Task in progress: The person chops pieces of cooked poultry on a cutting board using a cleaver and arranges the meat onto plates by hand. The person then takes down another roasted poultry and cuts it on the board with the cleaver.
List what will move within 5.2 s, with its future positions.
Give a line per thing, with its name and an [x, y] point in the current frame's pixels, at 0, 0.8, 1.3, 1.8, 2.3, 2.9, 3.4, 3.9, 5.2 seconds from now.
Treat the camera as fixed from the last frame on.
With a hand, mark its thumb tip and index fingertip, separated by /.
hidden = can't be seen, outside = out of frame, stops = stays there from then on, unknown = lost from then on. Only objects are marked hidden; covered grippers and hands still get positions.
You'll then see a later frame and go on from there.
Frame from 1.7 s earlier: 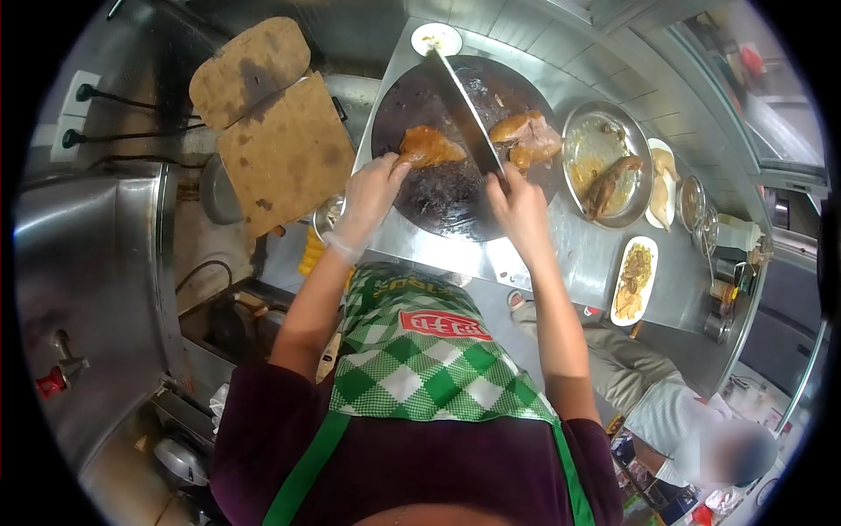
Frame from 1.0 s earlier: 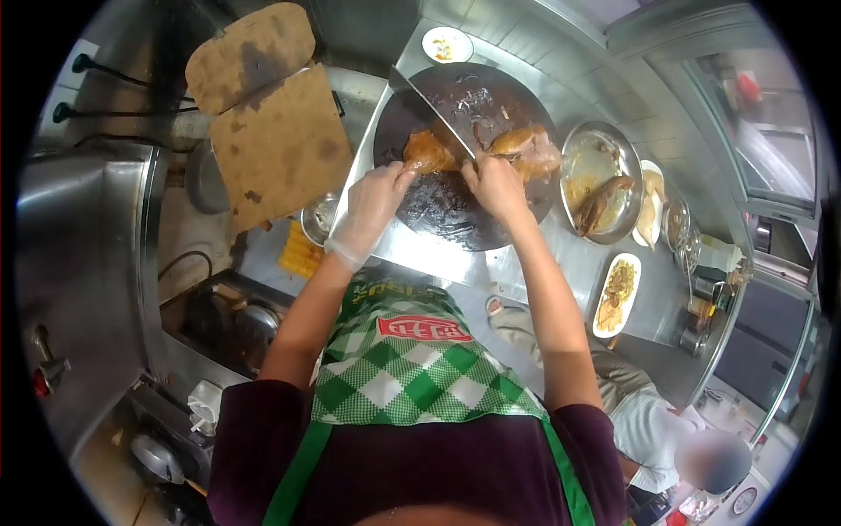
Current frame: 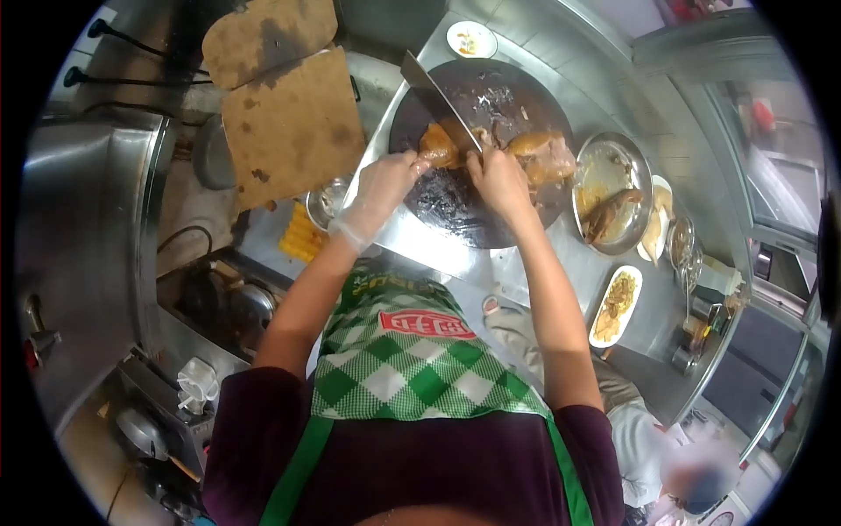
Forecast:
steel cleaver with black handle: [442, 103] [492, 62] [482, 76] [449, 112] [442, 86] [471, 78] [427, 123] [419, 122] [533, 161]
roasted poultry leg: [440, 146] [451, 145] [452, 148] [443, 155] [439, 153] [446, 154] [445, 155] [445, 155] [456, 156]
left hand: [428, 166]/[412, 166] [429, 168]/[408, 170] [431, 169]/[410, 168] [431, 167]/[412, 164] [408, 172]/[398, 167] [408, 174]/[399, 164] [409, 175]/[402, 165] [410, 187]/[403, 177] [422, 214]/[419, 195]
right hand: [471, 155]/[482, 162] [505, 135]/[504, 142] [492, 156]/[492, 155] [475, 161]/[480, 170] [466, 167]/[472, 172] [496, 153]/[497, 156] [462, 172]/[471, 175] [452, 173]/[461, 175] [532, 236]/[527, 234]

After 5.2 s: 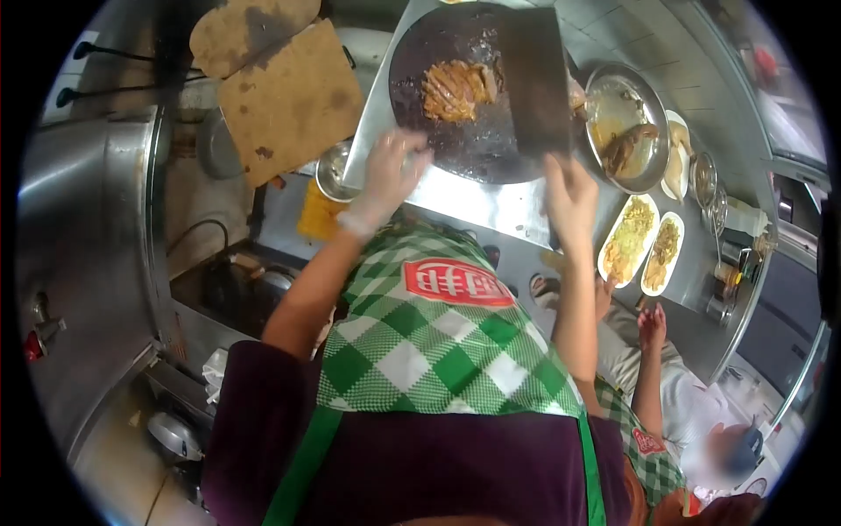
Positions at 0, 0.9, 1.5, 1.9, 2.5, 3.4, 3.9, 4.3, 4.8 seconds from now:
steel cleaver with black handle: [536, 82] [506, 191] [493, 179] [491, 182] [485, 190] [630, 286] [639, 265] [640, 264] [638, 303]
roasted poultry leg: [456, 89] [465, 88] [452, 111] [446, 118] [446, 117] [658, 263] [662, 237] stops
left hand: [429, 152]/[424, 135] [444, 123]/[457, 73] [443, 134]/[464, 101] [438, 135]/[460, 112] [444, 132]/[460, 98] [646, 271]/[667, 258] [648, 240]/[664, 229] [652, 243]/[665, 231] [652, 233]/[663, 217]
right hand: [548, 158]/[544, 160] [507, 243]/[501, 253] [491, 234]/[486, 245] [490, 238]/[478, 247] [481, 241]/[476, 260] [615, 309]/[608, 308] [628, 292]/[622, 290] [628, 292]/[623, 293] [628, 337]/[623, 342]

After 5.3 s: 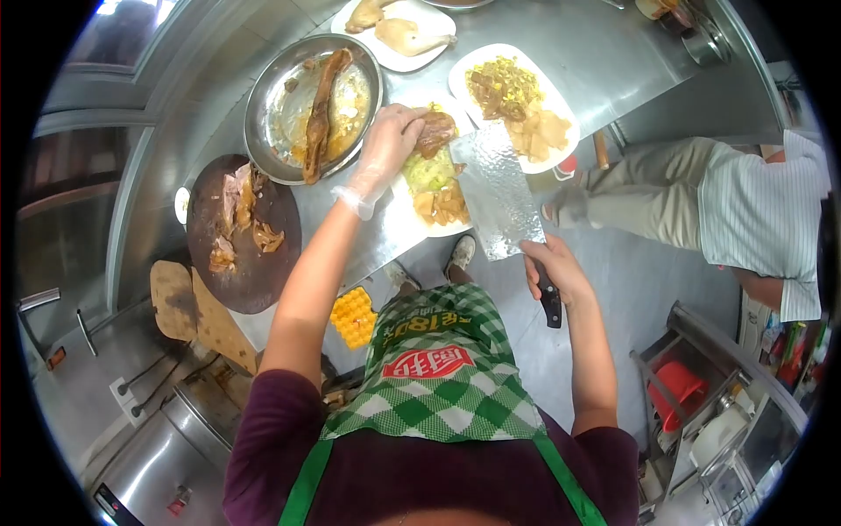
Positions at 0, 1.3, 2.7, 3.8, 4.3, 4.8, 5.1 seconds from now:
steel cleaver with black handle: [497, 191] [499, 152] [468, 158] [229, 283] [430, 235] [549, 117] [561, 118]
bunch of chopped poultry slices: [222, 255] [222, 255] [222, 255] [222, 257] [423, 182] [518, 80] [514, 72]
left hand: [420, 126]/[423, 113] [433, 144]/[435, 110] [315, 220]/[301, 200] [214, 267]/[203, 251] [424, 224]/[410, 175] [533, 93]/[526, 62] [530, 83]/[515, 58]
right hand: [524, 243]/[525, 251] [547, 190]/[551, 200] [503, 230]/[500, 235] [243, 315]/[247, 322] [440, 293]/[442, 302] [567, 155]/[567, 163] [587, 150]/[580, 156]

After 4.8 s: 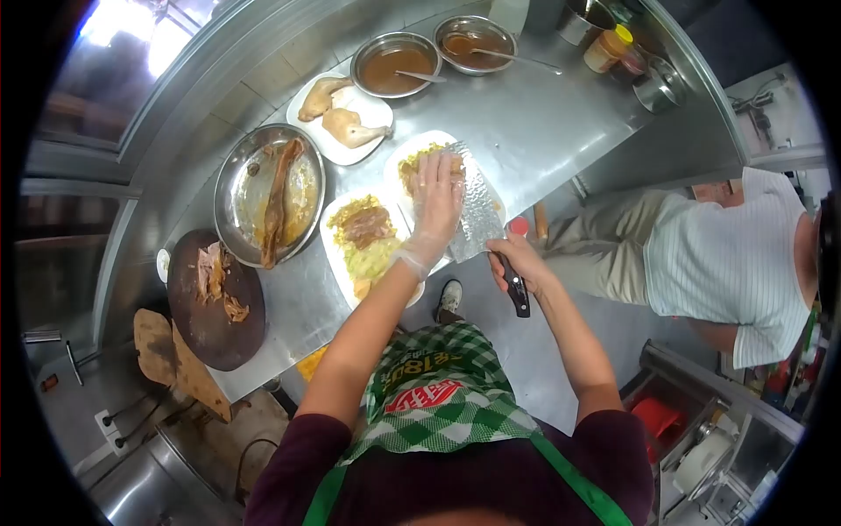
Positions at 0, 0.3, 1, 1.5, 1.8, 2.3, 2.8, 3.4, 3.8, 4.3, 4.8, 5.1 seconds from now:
steel cleaver with black handle: [473, 206] [486, 205] [518, 201] [517, 178] [507, 171] [497, 165] [501, 172] [480, 210] [401, 256] [281, 330] [257, 329] [239, 343]
bunch of chopped poultry slices: [448, 168] [445, 159] [441, 170] [437, 178] [439, 177] [444, 177] hidden hidden hidden [436, 184] stops
long strip of roasted poultry: [204, 272] [204, 272] [204, 272] [204, 272] [204, 272] [204, 272] [204, 272] [204, 272] [189, 281] [204, 271] stops
left hand: [459, 183]/[452, 154] [458, 172]/[443, 148] [448, 198]/[445, 169] [431, 210]/[435, 195] [436, 203]/[437, 191] [463, 202]/[452, 163] unknown
right hand: [489, 243]/[490, 249] [511, 235]/[505, 240] [552, 239]/[551, 250] [551, 218]/[550, 226] [543, 205]/[542, 217] [534, 203]/[532, 211] [536, 214]/[535, 224] [516, 266]/[516, 275] [442, 307]/[444, 312] [311, 385]/[316, 389] [282, 366]/[290, 371] [258, 373]/[262, 377]

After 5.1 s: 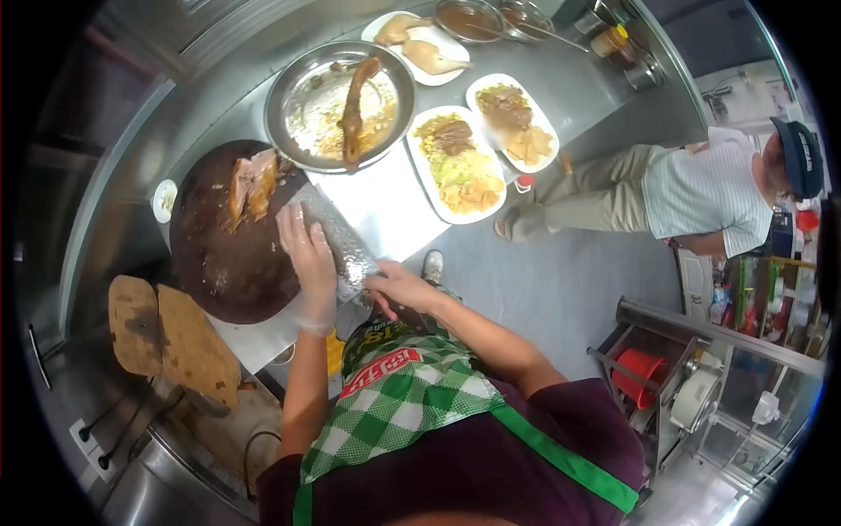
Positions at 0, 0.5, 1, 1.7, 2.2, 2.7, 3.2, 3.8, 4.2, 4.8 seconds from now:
steel cleaver with black handle: [335, 245] [572, 166] [518, 135] [527, 129] [560, 122] [543, 116] [362, 222] [218, 232] [218, 229] [180, 235]
small poultry scraps: [309, 229] [547, 152] [467, 125] [456, 128] [462, 129] hidden hidden hidden hidden hidden
long strip of roasted poultry: [240, 188] [240, 188] [240, 188] [240, 188] [240, 188] [265, 172] [232, 203] [264, 249] stops
left hand: [316, 225]/[299, 205] [570, 152]/[565, 130] [485, 119]/[463, 102] [470, 133]/[459, 115] [483, 130]/[471, 116] [267, 184]/[240, 179] [233, 221]/[218, 208] [262, 279]/[251, 276] stops
right hand: [366, 280]/[368, 287] [593, 206]/[592, 211] [553, 168]/[554, 174] [565, 163]/[564, 169] [594, 161]/[587, 163] [575, 169]/[575, 175] [414, 262]/[418, 263] [267, 240]/[271, 230] [261, 237]/[270, 226] [237, 257]/[245, 248]

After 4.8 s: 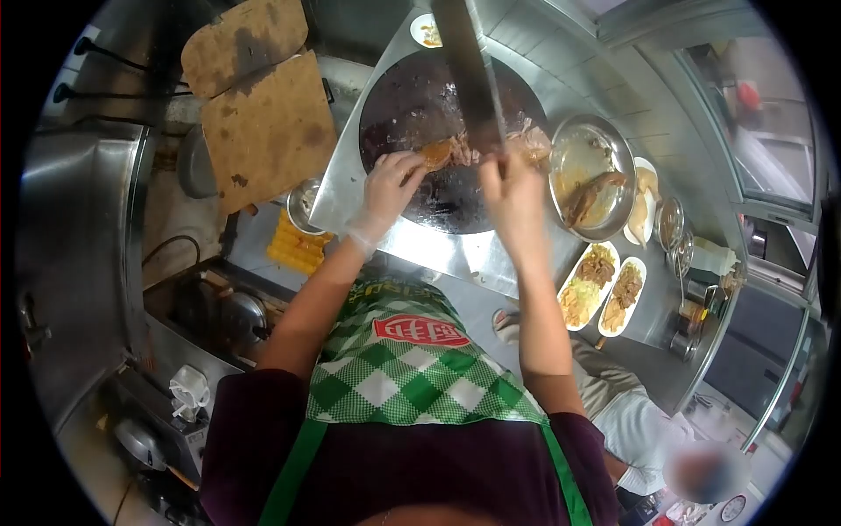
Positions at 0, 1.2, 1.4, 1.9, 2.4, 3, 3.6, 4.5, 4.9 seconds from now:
steel cleaver with black handle: [470, 72] [429, 112] [436, 103] [411, 125] [461, 130] [517, 240] [491, 236] [479, 228] [460, 198]
long strip of roasted poultry: [440, 154] [436, 161] [432, 160] [436, 159] [427, 166] [462, 165] [458, 154] [462, 155] [465, 163]
left hand: [422, 169]/[420, 157] [418, 178]/[417, 169] [417, 176]/[416, 169] [407, 181]/[409, 175] [420, 185]/[418, 174] [477, 172]/[487, 167] [409, 179]/[417, 167] [439, 195]/[472, 155] [456, 194]/[486, 156]
right hand: [482, 158]/[483, 158] [451, 169]/[462, 169] [460, 164]/[465, 161] [442, 183]/[451, 178] [468, 206]/[465, 209] [496, 290]/[491, 298] [484, 293]/[481, 298] [462, 282]/[458, 284] [428, 241]/[418, 247]

